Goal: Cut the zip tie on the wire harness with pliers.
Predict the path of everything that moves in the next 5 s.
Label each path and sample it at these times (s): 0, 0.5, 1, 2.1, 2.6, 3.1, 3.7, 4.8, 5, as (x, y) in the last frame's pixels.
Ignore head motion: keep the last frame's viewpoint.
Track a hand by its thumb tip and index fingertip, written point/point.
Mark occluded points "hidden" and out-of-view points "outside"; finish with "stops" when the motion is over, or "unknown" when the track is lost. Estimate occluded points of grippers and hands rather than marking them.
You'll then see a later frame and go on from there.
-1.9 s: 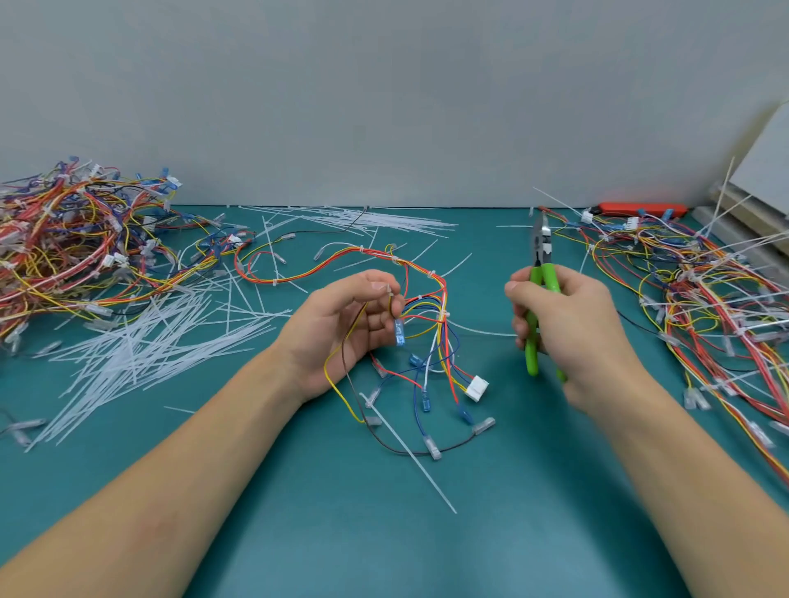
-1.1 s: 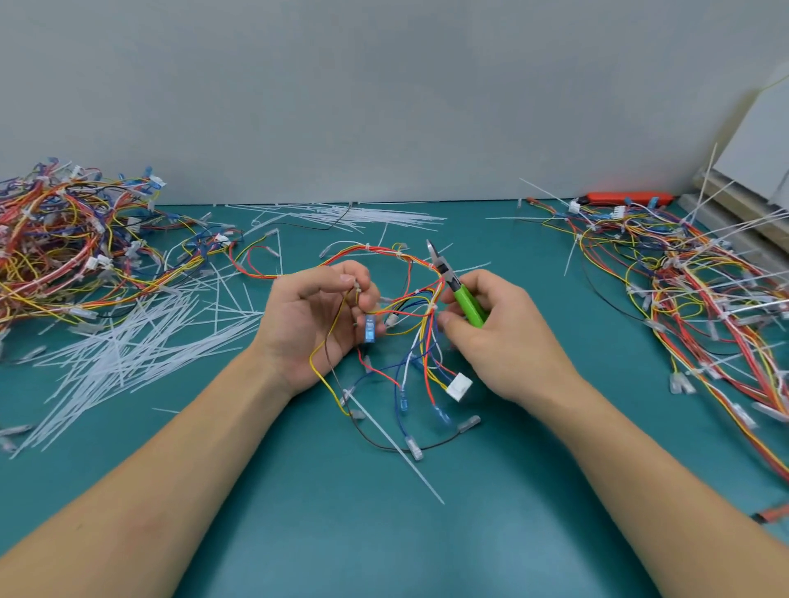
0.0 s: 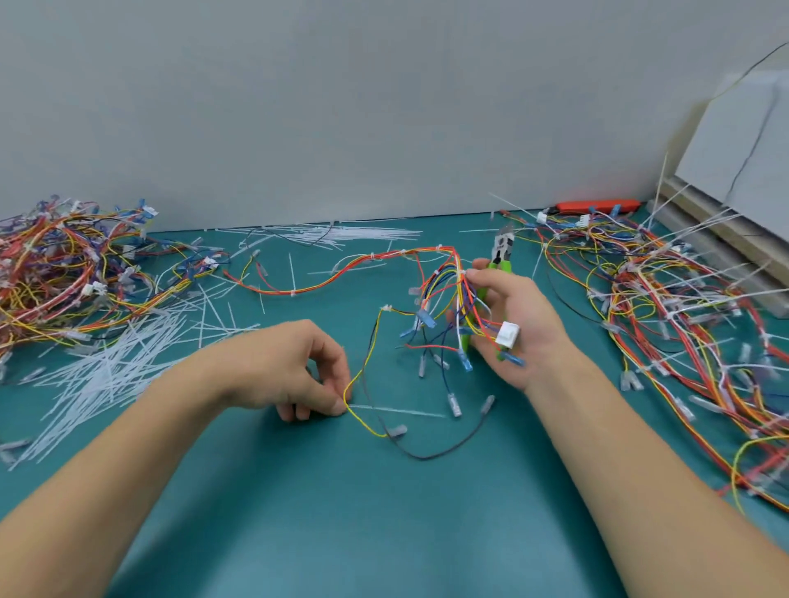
green-handled cutting pliers: (499, 268) (456, 274) (413, 303) (396, 313) (401, 316) (398, 317) stops
multicolored wire harness: (460, 275) (417, 295) (387, 319) (340, 295) (344, 297) (356, 305) (358, 317) stops
left hand: (340, 408)/(343, 400) (305, 321)/(304, 333) (396, 326)/(393, 345) (336, 295)/(356, 300) (338, 294)/(359, 301) (352, 307)/(371, 323) (353, 317)/(374, 331) stops
right hand: (461, 277)/(469, 269) (420, 301)/(426, 282) (401, 322)/(394, 308) (380, 326)/(388, 328) (385, 328)/(390, 325) (381, 329)/(383, 314) (379, 330)/(383, 312) (376, 333)/(371, 321) (374, 332)/(367, 325)

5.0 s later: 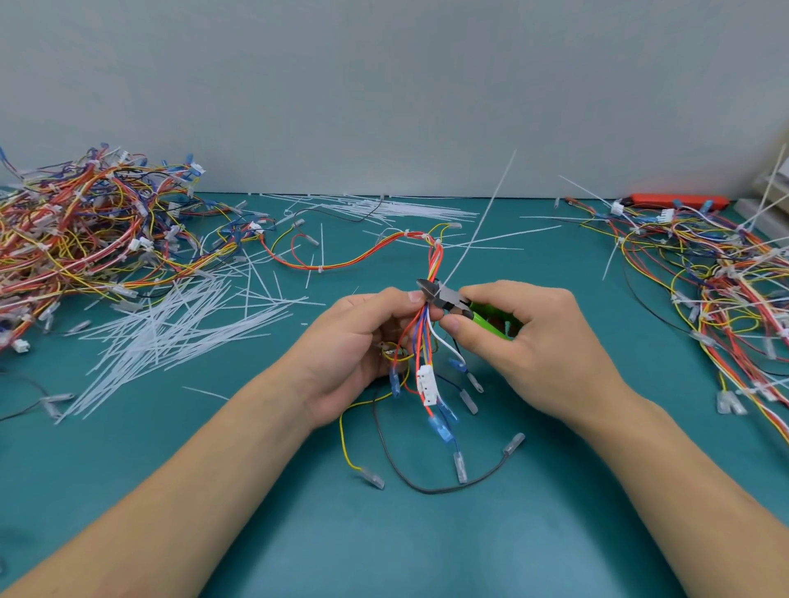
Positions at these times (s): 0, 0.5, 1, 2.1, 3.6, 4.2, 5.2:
left hand: (422, 300)/(442, 320) (423, 301)/(442, 321) (423, 301)/(442, 321) (426, 305)/(441, 323) (425, 306)/(439, 320) (429, 306)/(436, 318) (423, 297)/(428, 312)
right hand: (447, 318)/(437, 310) (448, 321)/(450, 322) (446, 319)/(446, 324) (446, 321)/(457, 332) (442, 322)/(451, 325) (445, 317)/(460, 333) (443, 299)/(460, 324)

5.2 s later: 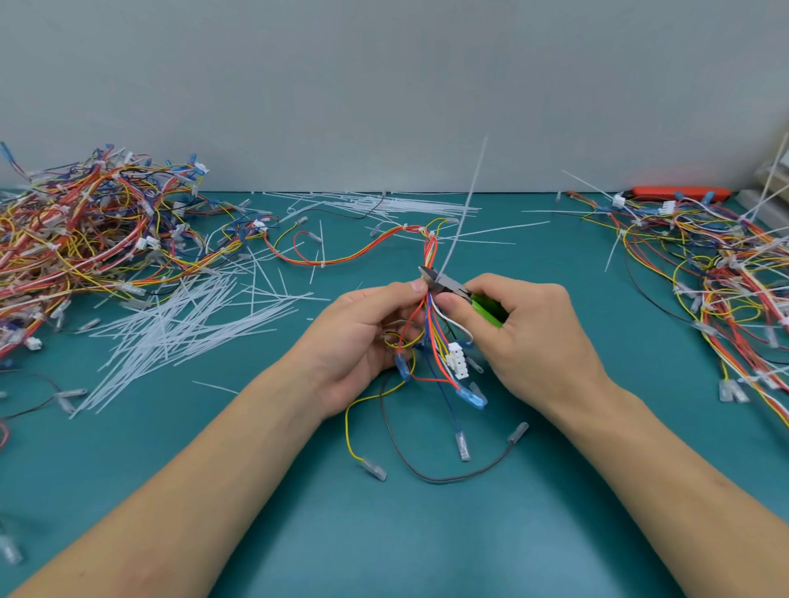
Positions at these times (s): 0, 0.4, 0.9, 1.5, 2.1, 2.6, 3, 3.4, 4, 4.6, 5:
right hand: (447, 291)/(464, 317) (449, 288)/(477, 318) (446, 288)/(481, 324) (451, 293)/(468, 319) (450, 293)/(481, 324) (448, 295)/(466, 316) (449, 298)/(479, 327) (448, 297)/(464, 320) (448, 297)/(480, 331) (449, 298)/(465, 324) (446, 295)/(479, 335)

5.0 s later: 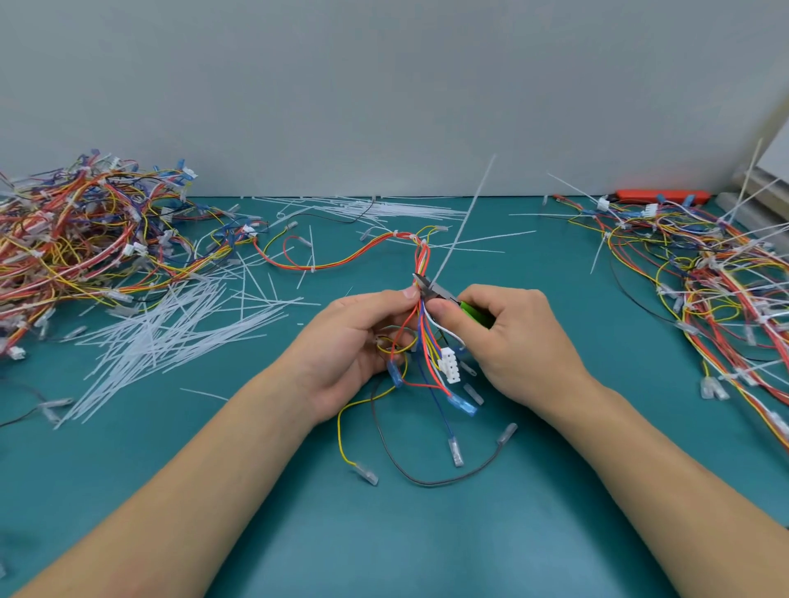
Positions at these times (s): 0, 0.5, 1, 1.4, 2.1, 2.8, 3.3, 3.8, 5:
right hand: (435, 298)/(468, 338) (437, 302)/(462, 332) (438, 301)/(457, 327) (437, 304)/(455, 325) (438, 301)/(468, 332) (449, 323)/(460, 316) (450, 301)/(436, 300) (440, 307)/(457, 313) (441, 301)/(457, 326)

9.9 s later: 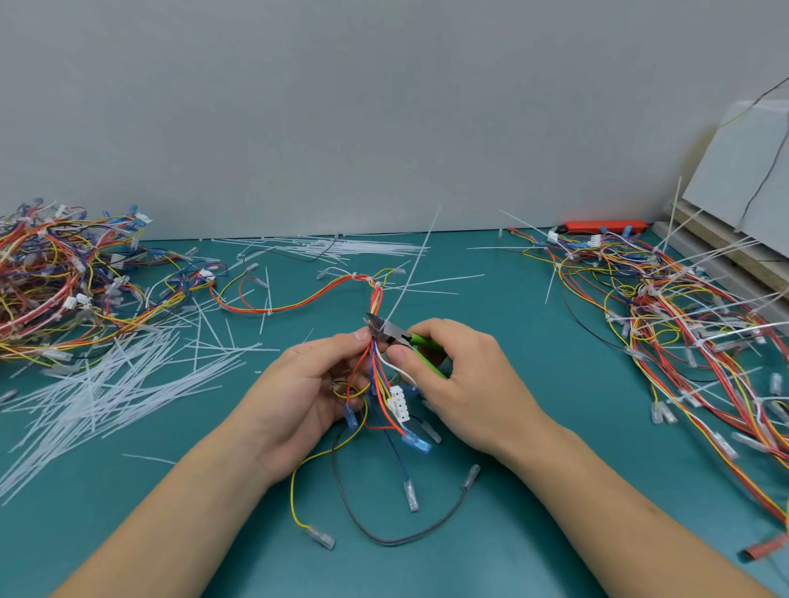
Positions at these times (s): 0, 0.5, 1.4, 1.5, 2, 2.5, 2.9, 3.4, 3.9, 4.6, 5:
right hand: (394, 346)/(408, 358) (399, 339)/(422, 364) (396, 344)/(417, 366) (397, 343)/(422, 361) (396, 348)/(409, 355) (396, 347)/(422, 367) (396, 350)/(416, 361) (395, 343)/(422, 368) (394, 346)/(410, 352) (393, 344)/(424, 369) (395, 345)/(411, 363)

